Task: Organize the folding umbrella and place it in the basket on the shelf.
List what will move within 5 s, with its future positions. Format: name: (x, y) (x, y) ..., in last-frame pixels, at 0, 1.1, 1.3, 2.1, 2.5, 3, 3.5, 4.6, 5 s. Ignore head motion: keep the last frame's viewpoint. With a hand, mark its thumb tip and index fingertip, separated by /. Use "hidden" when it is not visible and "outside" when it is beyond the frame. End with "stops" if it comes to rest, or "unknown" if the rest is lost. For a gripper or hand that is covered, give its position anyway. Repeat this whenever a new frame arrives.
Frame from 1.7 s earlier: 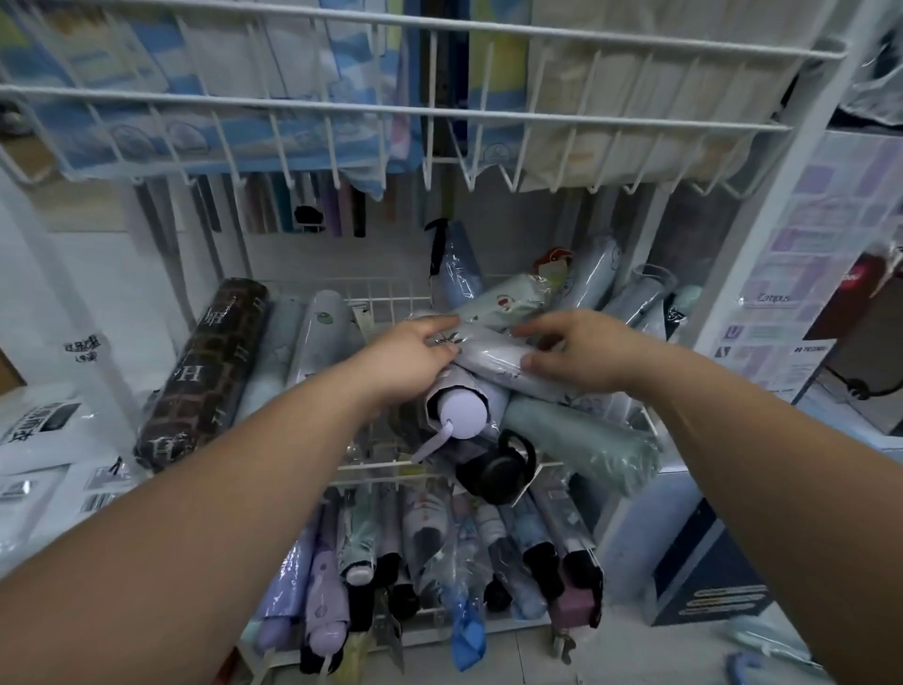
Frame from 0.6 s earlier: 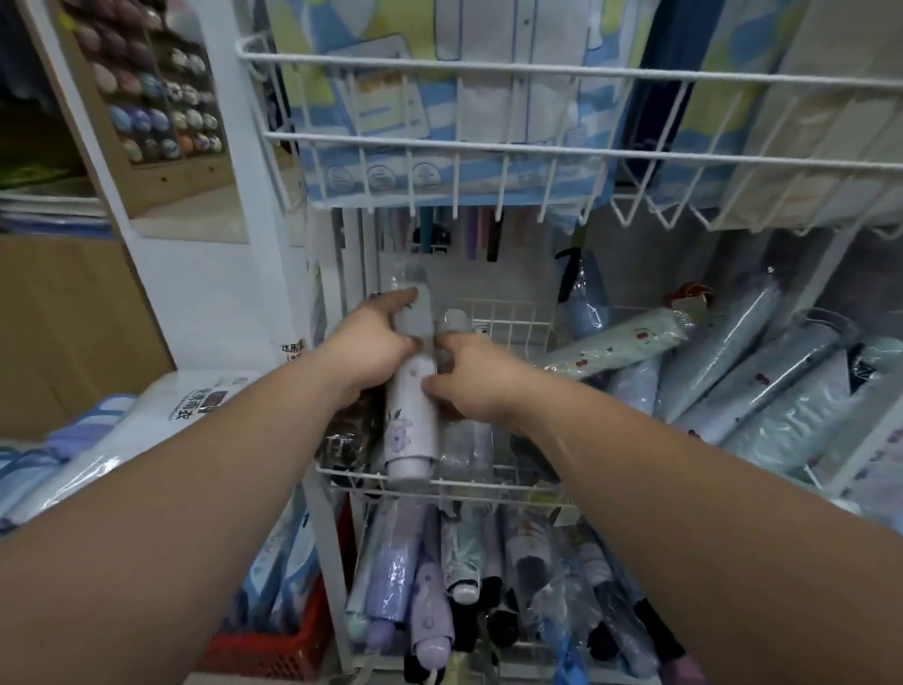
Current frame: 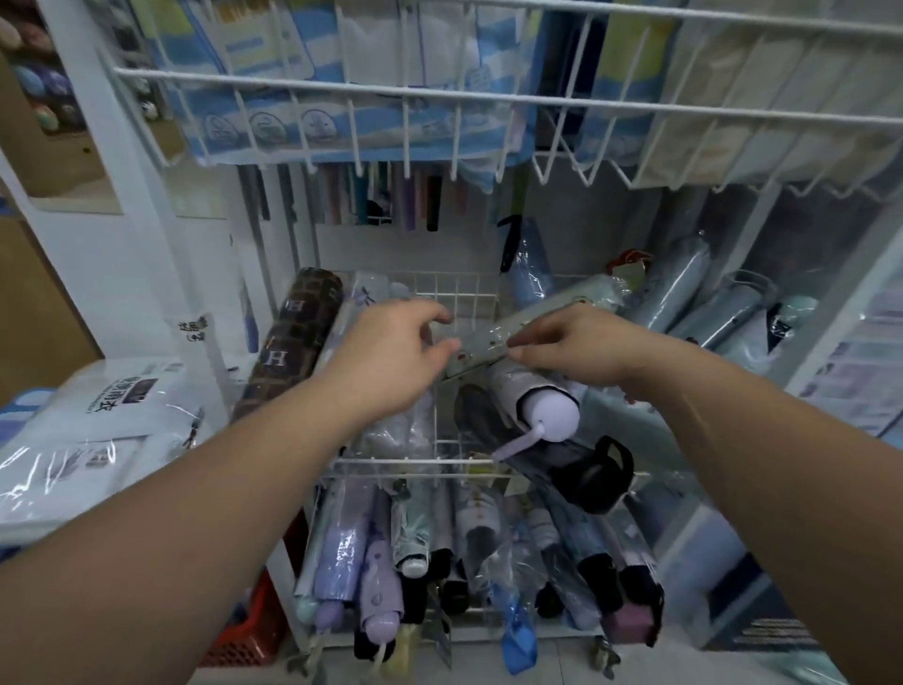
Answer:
black folding umbrella: (543, 452) (543, 452) (543, 452) (540, 442) (546, 446) (528, 440) (534, 443) (492, 398) (456, 368)
lilac umbrella with cartoon print: (531, 393) (530, 400) (537, 402) (555, 395) (560, 401) (597, 394) (572, 411) (606, 347) (564, 348)
left hand: (455, 339)/(450, 318) (484, 409)/(482, 406) (492, 425)/(484, 419) (536, 404)/(503, 401) (537, 420)/(504, 395) (530, 424)/(452, 386) (509, 424)/(464, 398) (497, 397)/(461, 329) (461, 360)/(443, 304)
right hand: (507, 353)/(507, 349) (525, 378)/(514, 375) (515, 389)/(515, 381) (543, 390)/(539, 380) (555, 401)/(540, 378) (598, 399)/(584, 368) (575, 435)/(555, 394) (624, 374)/(601, 315) (584, 378)/(559, 322)

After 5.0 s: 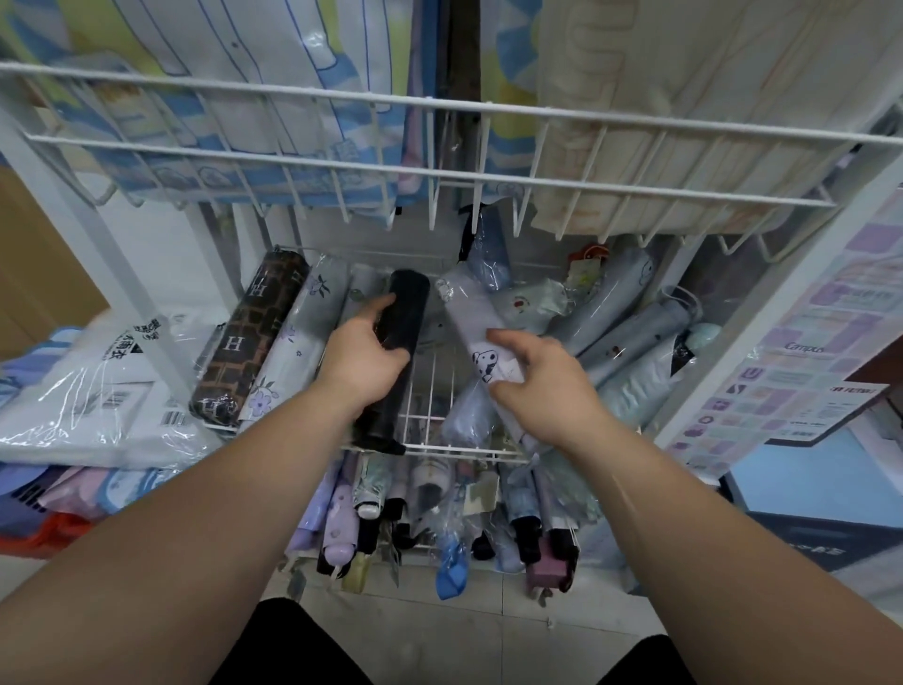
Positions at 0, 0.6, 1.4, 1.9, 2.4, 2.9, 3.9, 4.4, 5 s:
black folding umbrella: (394, 360) (399, 412) (399, 412) (399, 412) (404, 367) (410, 359) (419, 335) stops
lilac umbrella with cartoon print: (487, 353) (584, 333) (597, 333) (576, 343) (554, 354) (554, 354) (554, 354) (554, 354) (524, 326)
pale green patterned umbrella with tag: (525, 304) (515, 308) (512, 290) (499, 342) (488, 365) (492, 370) (372, 348) (366, 347) (387, 337)
left hand: (401, 352)/(391, 297) (479, 339)/(483, 288) (500, 306)/(495, 257) (493, 286)/(480, 259) (423, 392)/(411, 338) (406, 394)/(405, 348) (314, 360)/(315, 300) (309, 377)/(309, 309) (380, 368)/(373, 327)
right hand: (499, 384)/(489, 327) (592, 364)/(592, 307) (586, 378)/(603, 335) (496, 330)/(523, 281) (479, 370)/(501, 315) (479, 372)/(503, 315) (374, 346)/(395, 315) (372, 362)/(385, 317) (468, 335)/(479, 315)

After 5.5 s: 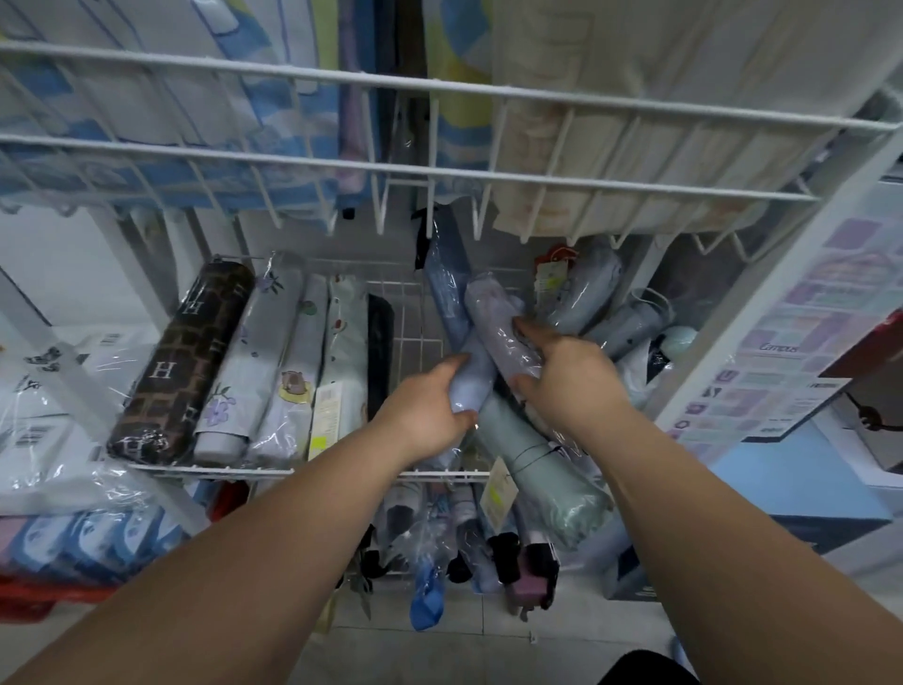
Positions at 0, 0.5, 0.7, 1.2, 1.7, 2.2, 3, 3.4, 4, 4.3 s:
lilac umbrella with cartoon print: (514, 353) (526, 344) (523, 348) (525, 346) (517, 340) (402, 387) (382, 359) (379, 371) (394, 329) (394, 329)
pale periwinkle umbrella: (470, 381) (455, 372) (427, 389) (422, 359) (380, 419) stops
plain mint green umbrella: (539, 466) (539, 466) (539, 466) (539, 466) (539, 466) (539, 466) (539, 466) (539, 466) (532, 464) (520, 443)
left hand: (475, 415)/(466, 351) (434, 397)/(443, 338) (403, 406)/(412, 345) (409, 381)/(408, 329) (379, 402)/(375, 371) (358, 419)/(350, 356) (353, 419)/(352, 357) (354, 405)/(370, 366) (494, 432)/(488, 401) (494, 418)/(483, 378)
right hand: (516, 369)/(513, 314) (531, 356)/(536, 302) (527, 359)/(531, 306) (526, 360)/(529, 305) (512, 317)/(517, 264) (401, 366)/(421, 331) (385, 361)/(397, 327) (376, 389)/(385, 345) (514, 438)/(514, 412) (502, 420)/(507, 388)

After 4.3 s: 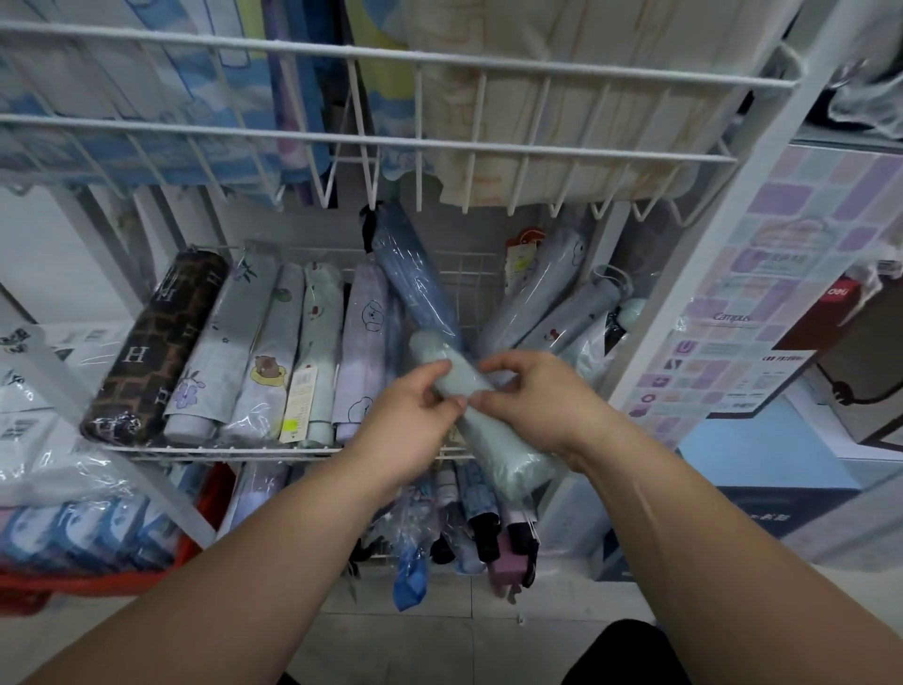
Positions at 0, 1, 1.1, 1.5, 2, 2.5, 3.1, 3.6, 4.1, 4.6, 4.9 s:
plain mint green umbrella: (480, 412) (348, 367) (347, 366) (362, 360) (429, 340) (414, 334) stops
dark blue umbrella with black strap: (415, 277) (402, 278) (400, 272) (436, 318) (481, 355) (478, 359) (414, 351) (403, 358) (407, 342) stops
left hand: (461, 393)/(452, 357) (378, 390)/(363, 332) (376, 391)/(361, 332) (396, 383)/(383, 326) (437, 361)/(432, 325) (431, 404)/(431, 358) (368, 406)/(367, 351) (327, 389)/(318, 333) (257, 388)/(258, 337) (314, 384)/(305, 335) (475, 395)/(471, 333)
right hand: (468, 395)/(475, 366) (420, 319)/(427, 275) (420, 309)/(421, 264) (453, 325)/(466, 291) (494, 372)/(500, 342) (495, 370)/(499, 346) (416, 364)/(436, 332) (394, 360)/(411, 327) (388, 374)/(391, 326) (397, 372)/(409, 329) (517, 385)/(539, 355)

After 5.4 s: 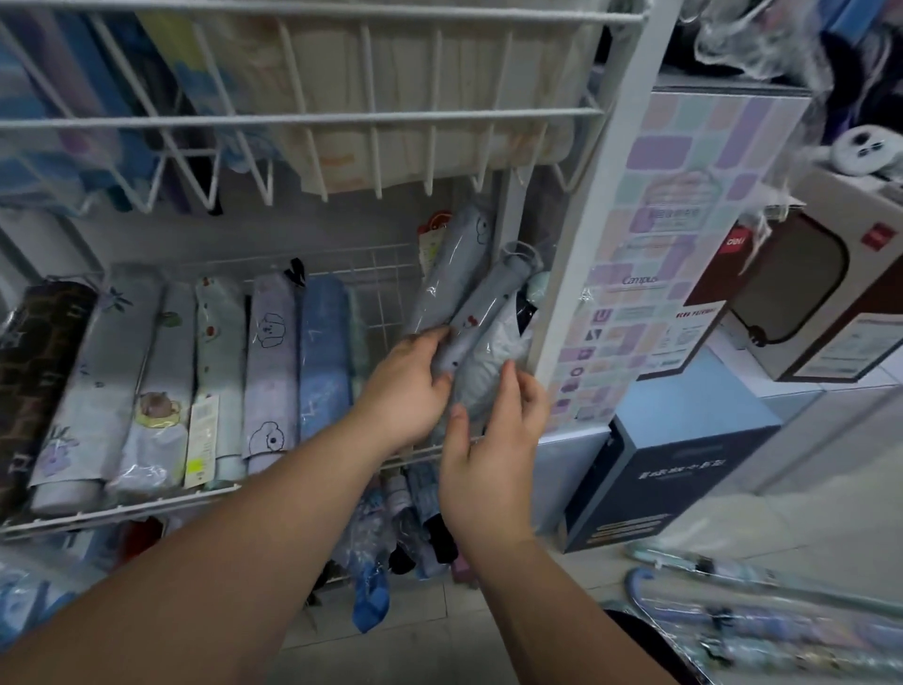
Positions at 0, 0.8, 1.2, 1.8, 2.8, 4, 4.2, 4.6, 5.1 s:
light blue umbrella with cherry print: (477, 318) (427, 314) (370, 316) (189, 363) (182, 372) stops
pale mint umbrella with black lining: (491, 360) (464, 339) (429, 314) (303, 353) (262, 351) stops
grey folding umbrella: (449, 275) (449, 275) (449, 275) (449, 275) (398, 332) (383, 347) stops
white printed umbrella with red tag: (435, 243) (435, 243) (435, 243) (435, 243) (444, 299) (421, 368) (422, 370) (409, 369) (409, 369)
left hand: (448, 368)/(444, 321) (426, 354)/(418, 329) (379, 300)/(353, 257) (201, 331)/(167, 277) (414, 352)/(408, 298) (401, 383)/(402, 311) (396, 387)/(391, 306) (363, 348)/(361, 313) (365, 401)/(349, 336)
right hand: (460, 404)/(508, 358) (449, 376)/(493, 313) (421, 319)/(456, 252) (312, 298)/(319, 266) (440, 345)/(437, 309) (419, 397)/(437, 337) (419, 388)/(428, 337) (402, 350)/(396, 306) (373, 349)/(382, 283)

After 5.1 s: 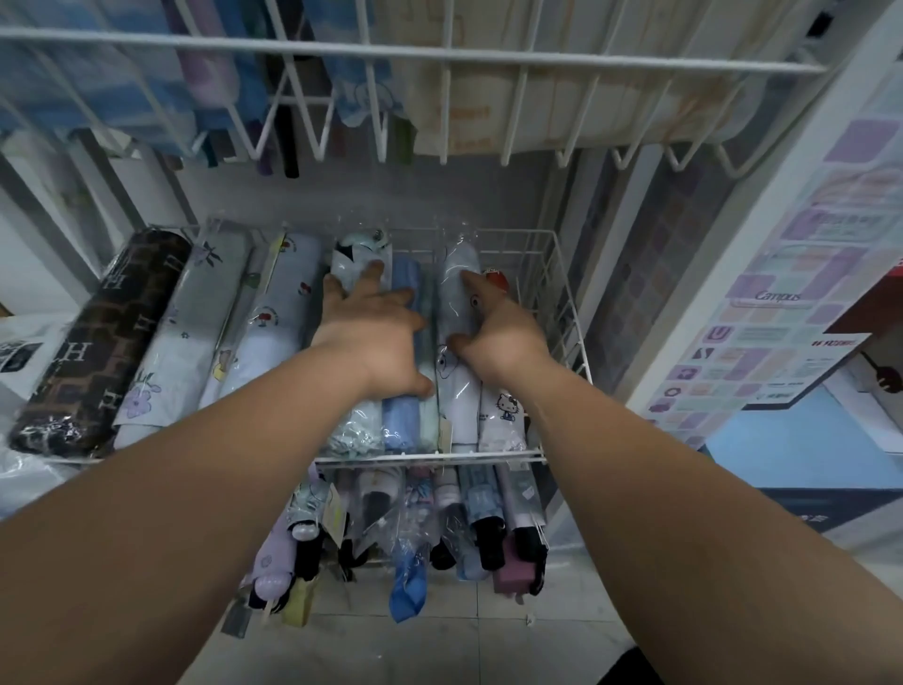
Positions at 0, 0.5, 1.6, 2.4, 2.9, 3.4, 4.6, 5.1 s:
light blue umbrella with cherry print: (275, 318) (275, 318) (275, 318) (275, 318) (275, 318) (275, 318) (275, 318) (253, 345)
pale mint umbrella with black lining: (358, 336) (358, 336) (330, 343) (473, 323) (541, 341) (535, 357) stops
grey folding umbrella: (459, 339) (455, 359) (452, 315) stops
left hand: (438, 389)/(428, 319) (435, 392)/(428, 321) (293, 329)/(273, 286) (435, 342)/(435, 278) (518, 377)/(529, 310) (504, 403)/(514, 342) (455, 376)/(461, 333) (188, 355)/(167, 307)
right hand: (451, 336)/(468, 268) (433, 390)/(450, 315) (353, 314)/(368, 279) (470, 323)/(495, 241) (547, 345)/(545, 294) (528, 365)/(525, 318) (539, 379)/(519, 325) (245, 326)/(275, 285)

